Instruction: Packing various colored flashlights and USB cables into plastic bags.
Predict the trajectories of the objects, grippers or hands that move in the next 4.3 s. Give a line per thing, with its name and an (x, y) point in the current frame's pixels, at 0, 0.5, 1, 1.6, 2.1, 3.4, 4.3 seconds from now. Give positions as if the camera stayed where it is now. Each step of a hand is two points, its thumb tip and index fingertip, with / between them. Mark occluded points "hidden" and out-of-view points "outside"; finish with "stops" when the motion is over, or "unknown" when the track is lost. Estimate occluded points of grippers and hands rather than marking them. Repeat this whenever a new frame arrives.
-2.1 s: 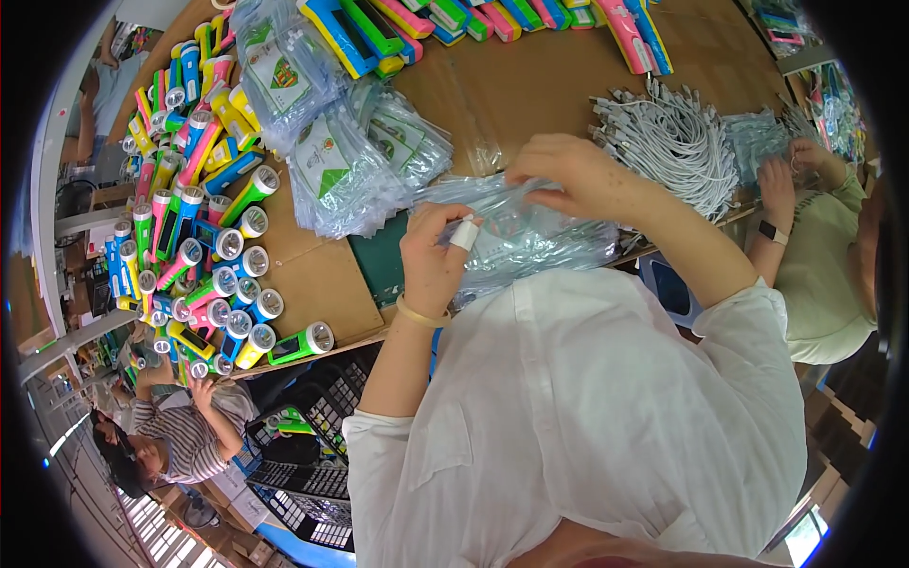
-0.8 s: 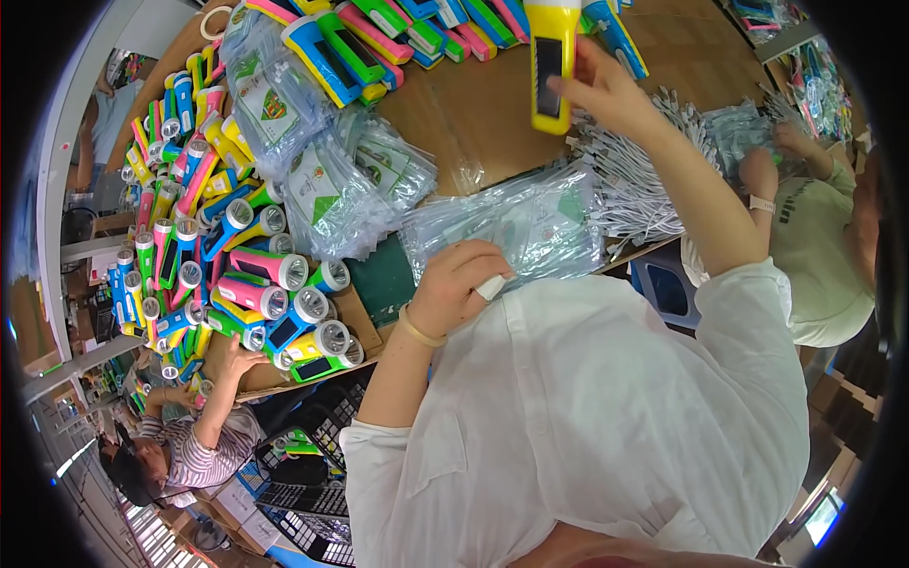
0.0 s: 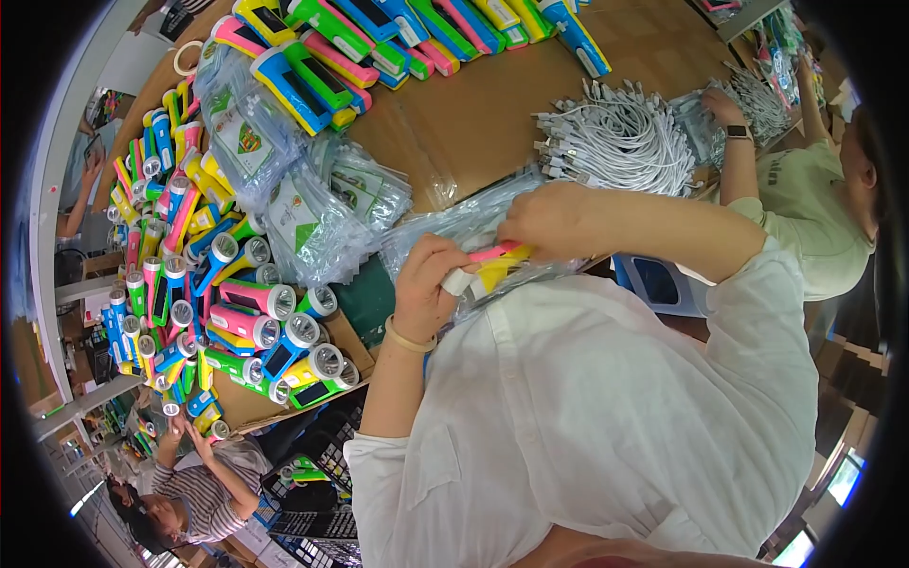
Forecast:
clear plastic bag: (490, 241) (511, 239) (506, 243) (497, 250) (478, 260) hidden hidden
yellow and pink flashlight: (504, 258) (520, 246) (516, 248) (509, 251) (492, 270) hidden hidden
white USB cable: hidden (586, 97) (581, 78) (530, 224) hidden hidden hidden
clear plastic bag: hidden hidden hidden hidden hidden (503, 234) (487, 256)
left hand: (474, 271)/(470, 264) (469, 265)/(459, 258) (466, 263)/(455, 256) (441, 276)/(428, 267) (459, 258)/(459, 247) (489, 215)/(485, 204) (444, 251)/(438, 241)
right hand: (533, 238)/(515, 224) (602, 96)/(600, 93) (678, 59)/(666, 80) (541, 224)/(553, 213) (479, 262)/(476, 249) outside (480, 240)/(455, 232)

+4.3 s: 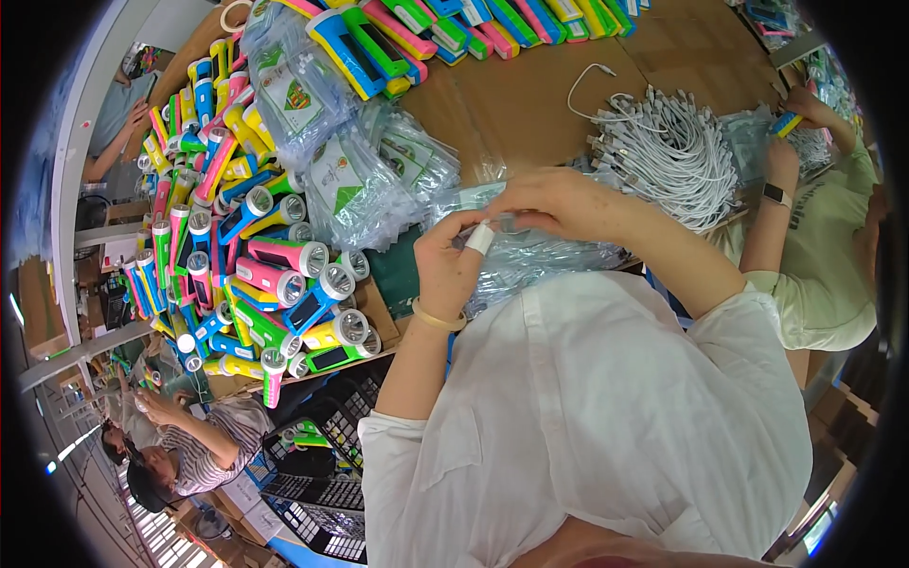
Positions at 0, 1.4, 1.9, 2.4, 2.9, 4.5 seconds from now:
clear plastic bag: (528, 241) (523, 228) (541, 243) (527, 225) (548, 229) (535, 245)
blue and yellow flashlight: (345, 54) (378, 68) (525, 203) (527, 259) (565, 237) (535, 261)
white USB cable: (574, 88) (574, 88) (574, 88) (574, 88) (602, 67) hidden
left hand: (487, 231)/(483, 219) (509, 269)/(522, 259) (512, 255)/(514, 246) (517, 254)/(521, 246) (500, 253)/(494, 246) (490, 252)/(490, 242)
right hand: (525, 224)/(502, 212) (349, 66)/(364, 50) (536, 227)/(517, 172) (553, 242)/(543, 223) (610, 72)/(623, 88) (522, 247)/(516, 234)

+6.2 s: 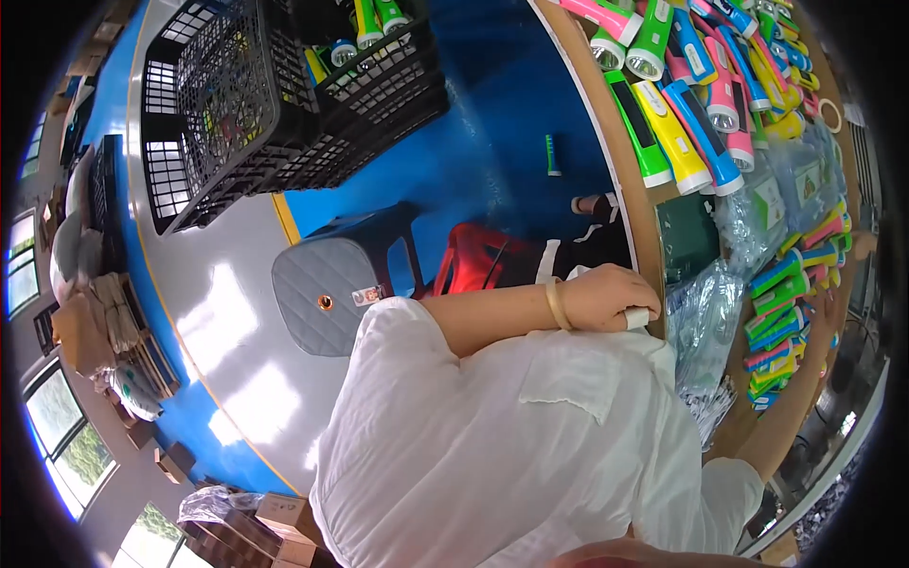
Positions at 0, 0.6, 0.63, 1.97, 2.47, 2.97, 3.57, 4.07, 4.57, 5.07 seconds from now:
green and blue flashlight: (552, 155) hidden hidden hidden hidden (469, 152) (795, 251) (805, 260) (807, 168) (768, 94)
left hand: (643, 321)/(649, 317) (584, 317)/(596, 311) (574, 313)/(586, 307) (412, 232)/(414, 224) (413, 232)/(415, 226) (413, 217)/(416, 212) (502, 251)/(501, 242) (556, 278)/(557, 268) (534, 309)/(545, 308) (426, 314)/(402, 302)
right hand: (821, 293)/(827, 280) (794, 219)/(788, 191) (788, 214)/(781, 186) (467, 156)/(465, 155) (433, 228)/(432, 225) (469, 173)/(471, 162) (766, 261)/(793, 250) (808, 295)/(804, 256) (784, 189)/(818, 174) (741, 95)/(757, 92)

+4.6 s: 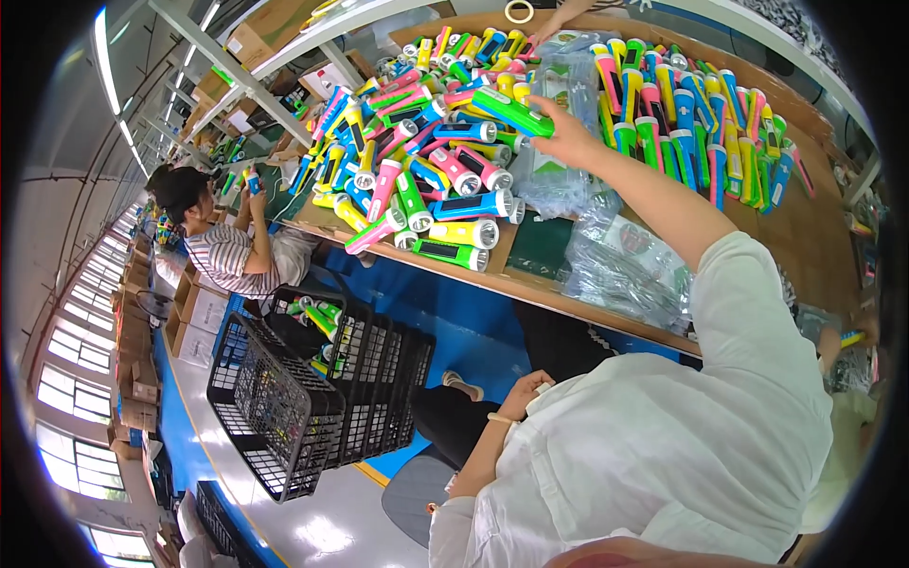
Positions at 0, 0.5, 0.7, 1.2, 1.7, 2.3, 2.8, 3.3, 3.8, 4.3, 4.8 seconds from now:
green and blue flashlight: (513, 114) (489, 113) (495, 124) stops
pink and green flashlight: (375, 231) (375, 231) (375, 231) (375, 231) (380, 233) (512, 85) hidden hidden hidden hidden hidden
blue and pink flashlight: hidden hidden hidden hidden hidden hidden hidden (331, 181) (364, 162) (394, 123) (454, 78)
left hand: (547, 395)/(551, 387) (488, 463)/(467, 467) (491, 460)/(483, 467) (523, 447)/(519, 440) (510, 424)/(514, 419) (476, 341)/(482, 324) (471, 358)/(450, 313) (349, 201)/(325, 191) (376, 162)/(354, 158) (421, 124)/(395, 111) (478, 85)/(456, 69)
right hand: (528, 143)/(522, 99) (485, 140)/(491, 120) (494, 140)/(491, 126) (498, 173)/(490, 163) (400, 239)/(381, 218) (510, 99)/(528, 91) (595, 133)/(585, 112) (695, 175)/(689, 160) (625, 159)/(612, 145) (538, 147)/(524, 136) (497, 137)/(478, 117)

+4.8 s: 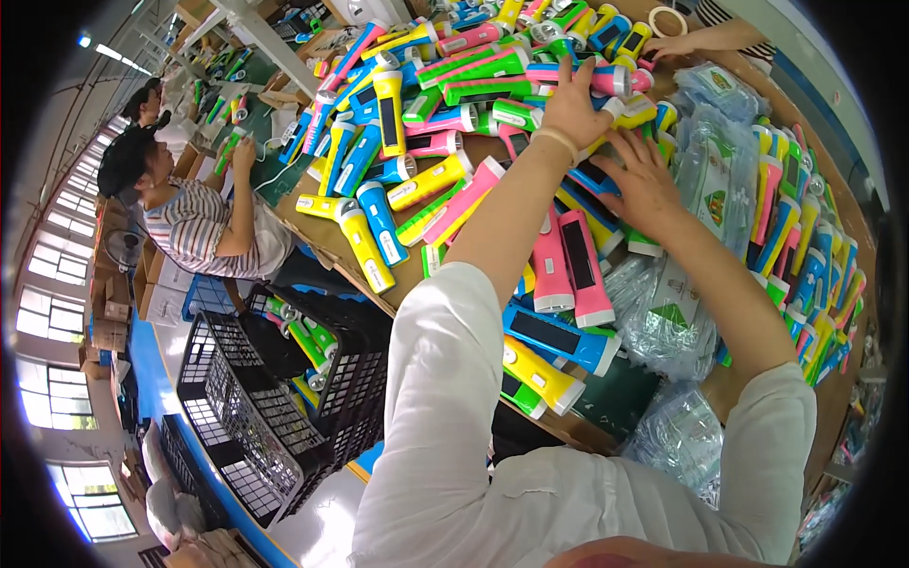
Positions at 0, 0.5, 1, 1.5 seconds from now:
blue and pink flashlight: (575, 77) (550, 78) stops
yellow flashlight: (324, 207) (310, 194) (342, 200) (341, 208)
left hand: (610, 109)/(582, 63) (321, 174)/(303, 174) (344, 174)/(335, 173) (340, 201)/(345, 203)
right hand: (608, 198)/(594, 158) (607, 186)/(609, 154) (503, 251)/(470, 232) (470, 217)/(439, 186)

